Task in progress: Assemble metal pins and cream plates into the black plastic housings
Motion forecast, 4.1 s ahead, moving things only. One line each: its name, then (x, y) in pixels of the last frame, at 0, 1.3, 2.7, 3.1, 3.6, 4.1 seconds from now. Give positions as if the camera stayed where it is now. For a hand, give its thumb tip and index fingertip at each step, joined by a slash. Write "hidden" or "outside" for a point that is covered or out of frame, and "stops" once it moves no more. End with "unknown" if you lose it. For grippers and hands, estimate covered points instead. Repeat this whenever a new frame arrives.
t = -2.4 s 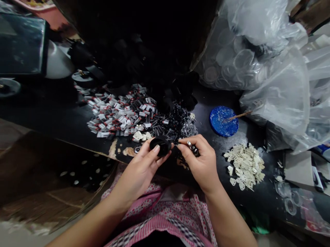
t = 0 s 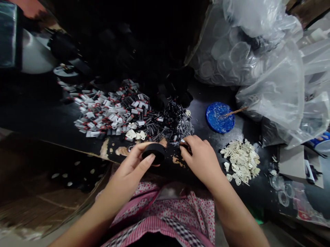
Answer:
black round plastic housing: (154, 153) (140, 149) (166, 152) (166, 148) (167, 147) (169, 146)
small black-handled metal tool: (186, 145) (176, 157) (175, 158) (242, 180) (220, 157) (221, 142)
left hand: (153, 153)/(155, 145) (141, 147)/(142, 143) (168, 158)/(168, 149) (164, 151)/(165, 142) unknown
right hand: (183, 146)/(181, 146) (173, 154)/(172, 156) (172, 153)/(170, 158) (228, 177)/(233, 173) (213, 153)/(212, 147) (220, 142)/(218, 140)

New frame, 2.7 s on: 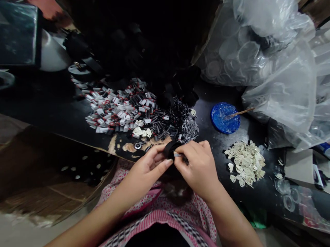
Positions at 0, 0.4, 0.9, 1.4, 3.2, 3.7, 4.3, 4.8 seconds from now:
black round plastic housing: (172, 150) (172, 146) (173, 145) (175, 144) (166, 155) hidden hidden hidden
black round plastic housing: hidden hidden hidden hidden hidden hidden (157, 135) (135, 137)
small black-handled metal tool: (180, 156) (247, 182) (225, 157) (226, 143) (175, 166) (178, 154) (173, 145) (166, 120)
left hand: (174, 156)/(174, 147) (170, 149)/(170, 140) unknown
right hand: (178, 152)/(176, 157) (232, 178)/(237, 174) (218, 154)/(217, 148) (225, 142)/(223, 140) (170, 165)/(164, 167) (168, 149)/(161, 149) (164, 145)/(163, 134) (167, 120)/(168, 119)

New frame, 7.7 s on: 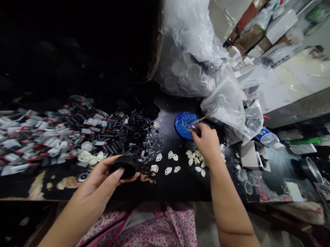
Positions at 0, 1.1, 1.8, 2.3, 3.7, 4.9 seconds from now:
black round plastic housing: (123, 167) (129, 165) (121, 197) (81, 175) (102, 182) (100, 181)
small black-handled metal tool: (196, 130) (167, 156) (155, 181) (121, 160) (137, 179) (136, 178)
white insert with red band: (189, 130) (144, 155) (133, 195) hidden hidden hidden
left hand: (123, 164)/(124, 158) (129, 164)/(135, 159) (120, 197)/(129, 186) (82, 172)/(86, 165) (103, 173)/(111, 166) (100, 174)/(109, 168)
right hand: (192, 129)/(193, 129) (150, 153)/(152, 156) (134, 192)/(135, 193) (119, 163)/(126, 161) (119, 176)/(114, 176) (127, 185)/(120, 176)

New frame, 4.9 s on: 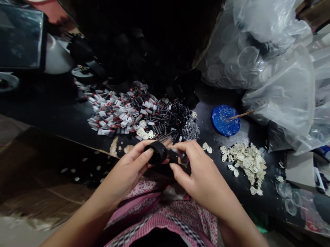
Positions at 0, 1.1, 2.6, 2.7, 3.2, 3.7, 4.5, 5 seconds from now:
black round plastic housing: (156, 152) hidden (171, 150) (171, 150) (172, 150) (174, 150) (172, 147) (173, 152)
small black-handled metal tool: (182, 158) (164, 149) (180, 160) (179, 161) (222, 149) (197, 160) (183, 161) (181, 168)
small cream plate: hidden hidden hidden hidden (211, 150) (183, 159) (176, 151) (176, 156)
right hand: (174, 162)/(170, 153) (167, 150)/(166, 150) (179, 154)/(175, 158) (178, 155)/(175, 160) (213, 147)/(209, 147) (188, 157)/(189, 160) (180, 156)/(176, 157) (182, 161)/(176, 162)

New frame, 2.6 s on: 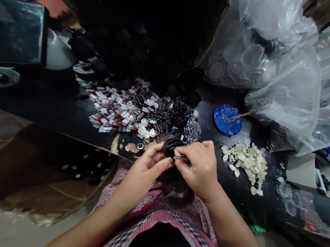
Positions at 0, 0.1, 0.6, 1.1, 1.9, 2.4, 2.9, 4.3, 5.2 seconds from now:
black round plastic housing: hidden hidden hidden hidden hidden hidden hidden (156, 146) (126, 127)
small black-handled metal tool: (182, 158) (180, 160) (223, 149) (199, 160) (185, 160) (183, 167) (178, 171) (174, 143) (156, 125)
small cream plate: hidden hidden (213, 149) (184, 158) (178, 150) (178, 154) (174, 156) hidden hidden
left hand: (173, 156)/(173, 146) (174, 157)/(174, 147) (170, 152)/(170, 144) (170, 148)/(175, 142) (171, 151)/(173, 146) (177, 156)/(174, 150) (171, 153)/(169, 151) (152, 157)/(150, 137) (129, 128)/(127, 119)
right hand: (181, 152)/(177, 157) (180, 154)/(177, 159) (215, 146)/(211, 147) (190, 156)/(191, 159) (181, 155)/(178, 156) (184, 160)/(178, 161) (176, 163)/(172, 167) (163, 142)/(161, 136) (151, 124)/(151, 123)

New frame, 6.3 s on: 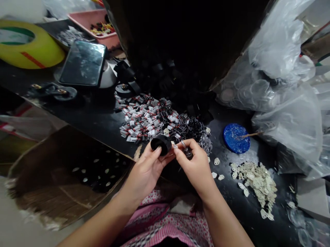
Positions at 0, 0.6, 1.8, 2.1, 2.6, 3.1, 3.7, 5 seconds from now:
black round plastic housing: (161, 145) (160, 151) (169, 151) (182, 155) (182, 154) (183, 154) (190, 161) (172, 156)
small black-handled metal tool: (187, 151) (184, 151) (194, 158) (253, 156) (245, 149) (249, 148) (225, 163) (198, 156)
white insert with red band: (174, 145) (173, 152) (183, 151) (241, 150) (239, 147) (241, 145) (205, 157) hidden
left hand: (163, 145)/(165, 142) (163, 150)/(164, 144) (172, 151)/(170, 144) (184, 154)/(182, 148) (186, 151)/(185, 149) (185, 150)/(184, 149) (190, 158)/(195, 155) (172, 153)/(176, 148)
right hand: (176, 149)/(176, 148) (176, 150)/(177, 146) (183, 154)/(183, 153) (240, 150)/(241, 151) (243, 148)/(242, 148) (244, 146)/(243, 146) (211, 156)/(210, 159) (195, 155)/(194, 155)

